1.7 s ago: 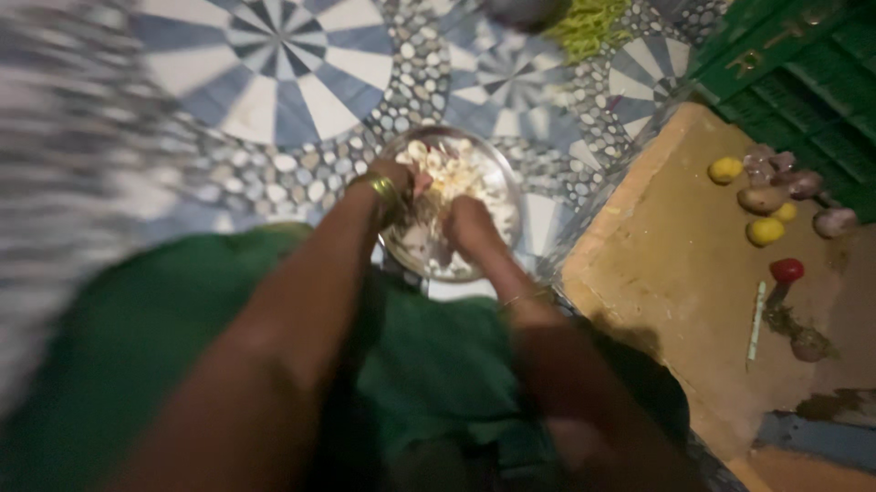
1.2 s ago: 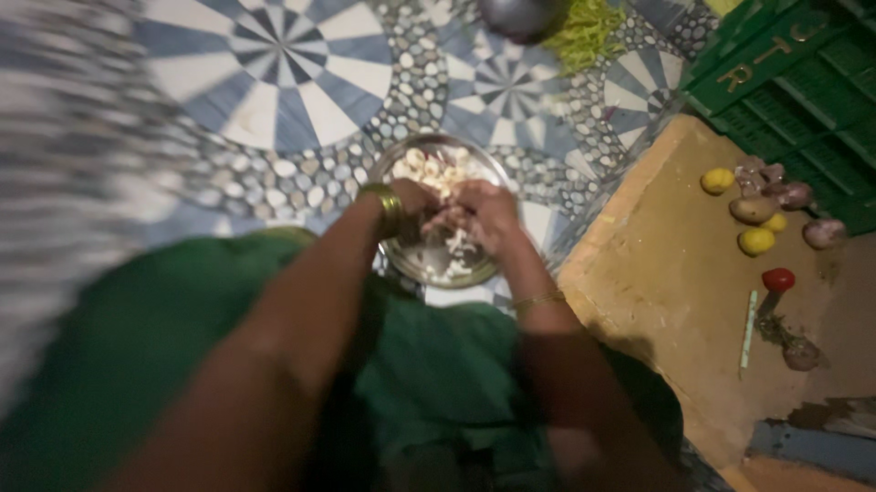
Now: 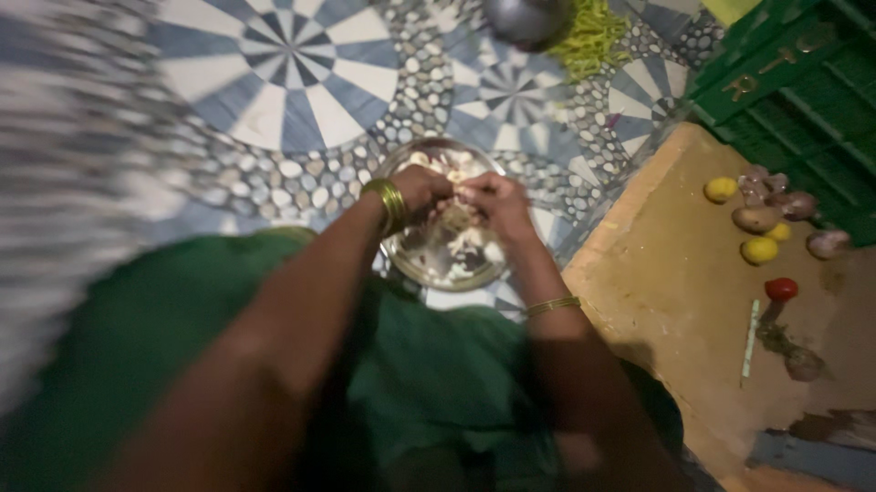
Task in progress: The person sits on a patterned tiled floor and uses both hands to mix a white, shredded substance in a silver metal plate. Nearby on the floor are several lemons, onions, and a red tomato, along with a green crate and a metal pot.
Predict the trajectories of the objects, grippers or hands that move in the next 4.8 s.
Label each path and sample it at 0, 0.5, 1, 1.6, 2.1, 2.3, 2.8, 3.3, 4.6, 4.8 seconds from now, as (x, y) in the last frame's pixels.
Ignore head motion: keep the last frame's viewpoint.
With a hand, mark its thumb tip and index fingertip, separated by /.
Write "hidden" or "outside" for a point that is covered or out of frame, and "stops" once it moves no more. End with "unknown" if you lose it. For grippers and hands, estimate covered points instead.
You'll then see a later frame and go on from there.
white garlic clove: (456, 190) (456, 174) (468, 181) (462, 176) (465, 173) (459, 166) (466, 178) (466, 170) (462, 191) (460, 192)
left hand: (447, 196)/(448, 202) (452, 175)/(448, 184) (457, 189)/(458, 182) (458, 175)/(462, 171) (465, 170)/(472, 167) (460, 166)/(466, 169) (460, 179)/(464, 171) (460, 172)/(462, 166) (458, 184)/(460, 197) (452, 192)/(458, 199)
right hand: (466, 192)/(465, 187) (464, 183)/(458, 167) (477, 177)/(478, 171) (472, 177)/(471, 179) (466, 187)/(467, 192) (461, 214)/(456, 207) (482, 184)/(479, 182) (479, 175)/(475, 176) (472, 185)/(471, 199) (473, 193)/(474, 199)

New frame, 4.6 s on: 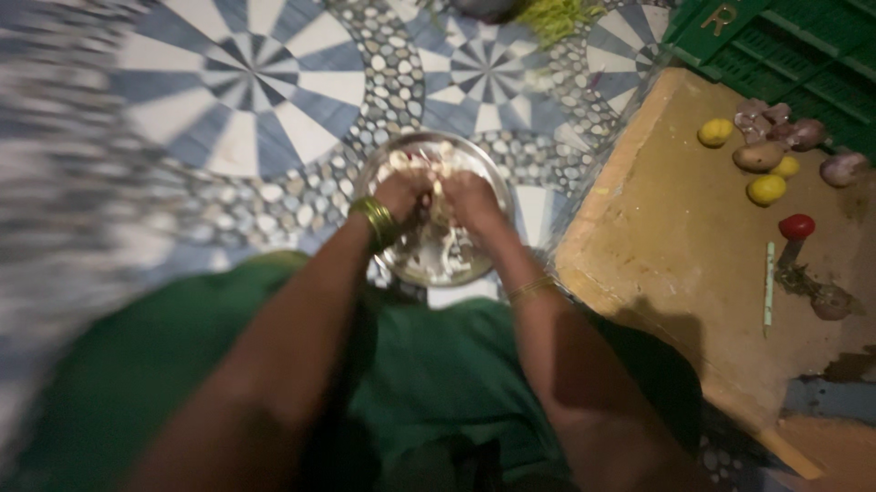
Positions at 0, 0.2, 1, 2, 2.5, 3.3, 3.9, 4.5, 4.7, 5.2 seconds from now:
left hand: (431, 181)/(436, 193) (427, 190)/(434, 196) (424, 171)/(425, 175) (428, 183)/(429, 188) (430, 191)/(429, 196) (419, 186)/(418, 189) (392, 165)/(398, 167) (387, 155)/(400, 157) (387, 159)/(392, 154) (390, 166)/(395, 178)
right hand: (446, 179)/(447, 194) (448, 187)/(451, 193) (438, 181)/(440, 178) (461, 188)/(451, 186) (447, 182)/(446, 179) (442, 194)/(432, 178) (423, 233)/(414, 220) (387, 222)/(390, 222) (404, 216)/(399, 229) (426, 224)/(425, 220)

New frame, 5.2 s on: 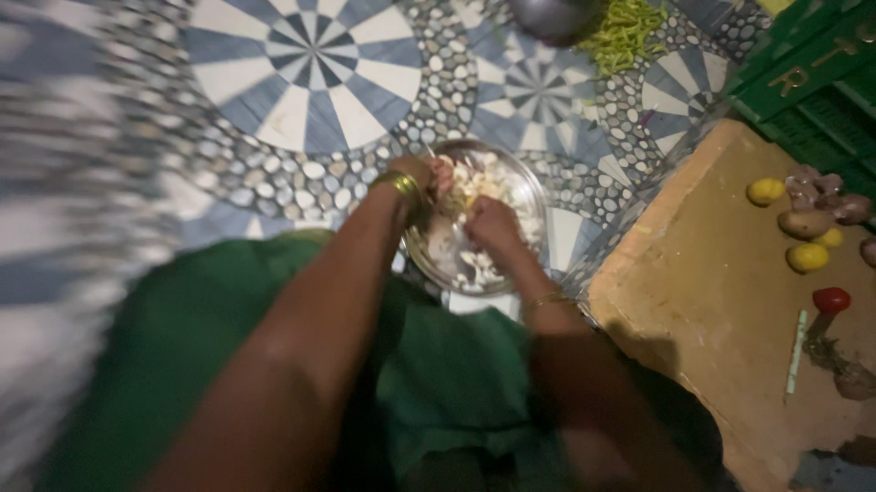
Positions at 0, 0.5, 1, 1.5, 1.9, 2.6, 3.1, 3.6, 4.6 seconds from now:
white garlic clove: hidden hidden (473, 203) (490, 182) (496, 186) (506, 186) (497, 186) (502, 192) (498, 183)
left hand: (441, 163)/(444, 176) (439, 171)/(439, 178) (459, 218)/(468, 206) (474, 194)/(480, 200) (489, 186)/(484, 195) (475, 183)/(473, 196) (488, 191)/(493, 182) (495, 195)/(501, 185) (490, 181)/(490, 177)
right hand: (468, 226)/(467, 221) (464, 229)/(461, 232) (489, 200)/(481, 203) (501, 189)/(502, 181) (502, 192)/(501, 188) (514, 184)/(514, 178) (508, 192)/(509, 198) (508, 196)/(509, 200) (507, 185)/(507, 182)

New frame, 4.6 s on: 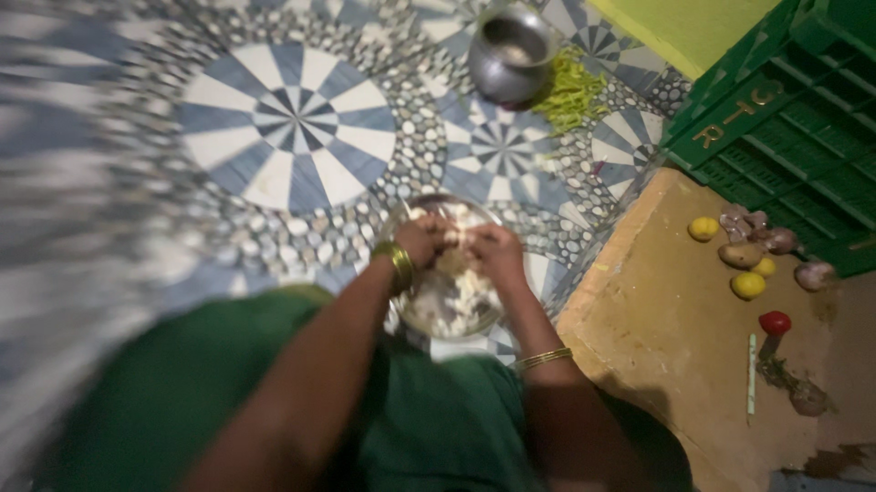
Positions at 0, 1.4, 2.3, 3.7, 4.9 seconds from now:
white garlic clove: (461, 236) (448, 249) (445, 257) (457, 243) (451, 242)
left hand: (454, 235)/(453, 231) (440, 248)/(440, 248) (427, 265)/(435, 266) (449, 247)/(450, 242) (445, 248)/(444, 251)
right hand: (470, 238)/(469, 234) (457, 250)/(457, 250) (449, 261)/(457, 259) (465, 249)/(465, 241) (461, 243)/(455, 239)

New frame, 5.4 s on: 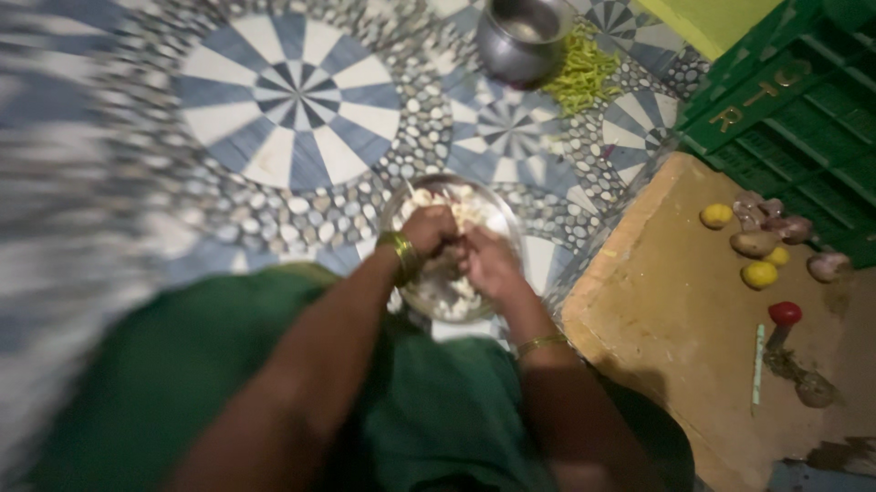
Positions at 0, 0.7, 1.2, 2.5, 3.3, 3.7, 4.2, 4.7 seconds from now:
left hand: (454, 227)/(448, 230) (448, 238)/(443, 238) (441, 235)/(443, 235) (455, 234)/(452, 223) (452, 213)/(449, 221) (455, 226)/(450, 236) (431, 215)/(435, 218) (420, 212)/(427, 218)
right hand: (468, 230)/(460, 233) (464, 234)/(460, 224) (467, 232)/(461, 220) (469, 230)/(469, 228) (463, 229)/(461, 225) (463, 239)/(465, 240) (466, 273)/(470, 264) (478, 249)/(479, 246)

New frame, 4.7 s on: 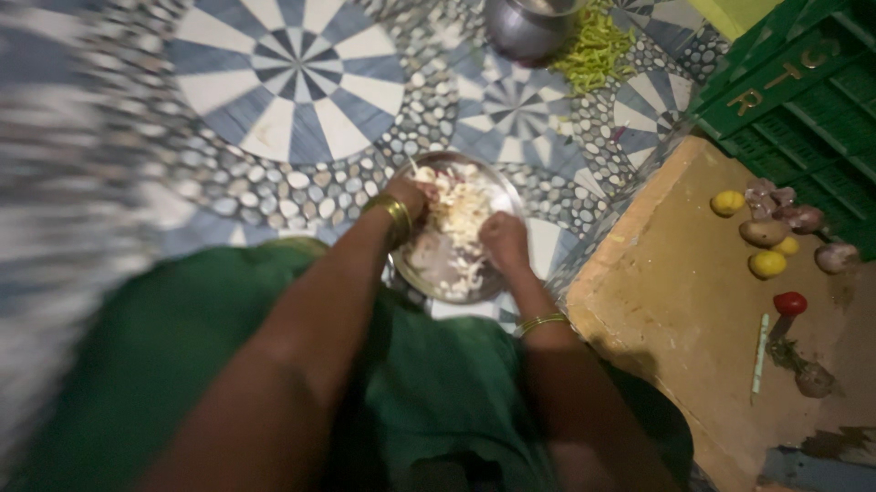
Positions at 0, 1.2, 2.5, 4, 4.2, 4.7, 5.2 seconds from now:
white garlic clove: hidden (446, 232) (453, 211) (458, 204) (459, 206) (462, 196) (466, 197)
left hand: (426, 193)/(433, 200) (420, 197)/(423, 203) (447, 211)/(445, 216) (453, 202)/(444, 203) (453, 206)/(444, 206) (453, 199)/(445, 202) (456, 208)/(453, 211)
right hand: (484, 233)/(485, 230) (455, 240)/(450, 237) (458, 216)/(457, 208) (463, 211)/(461, 208) (463, 211)/(462, 208) (463, 205)/(463, 192) (475, 208)/(474, 191)

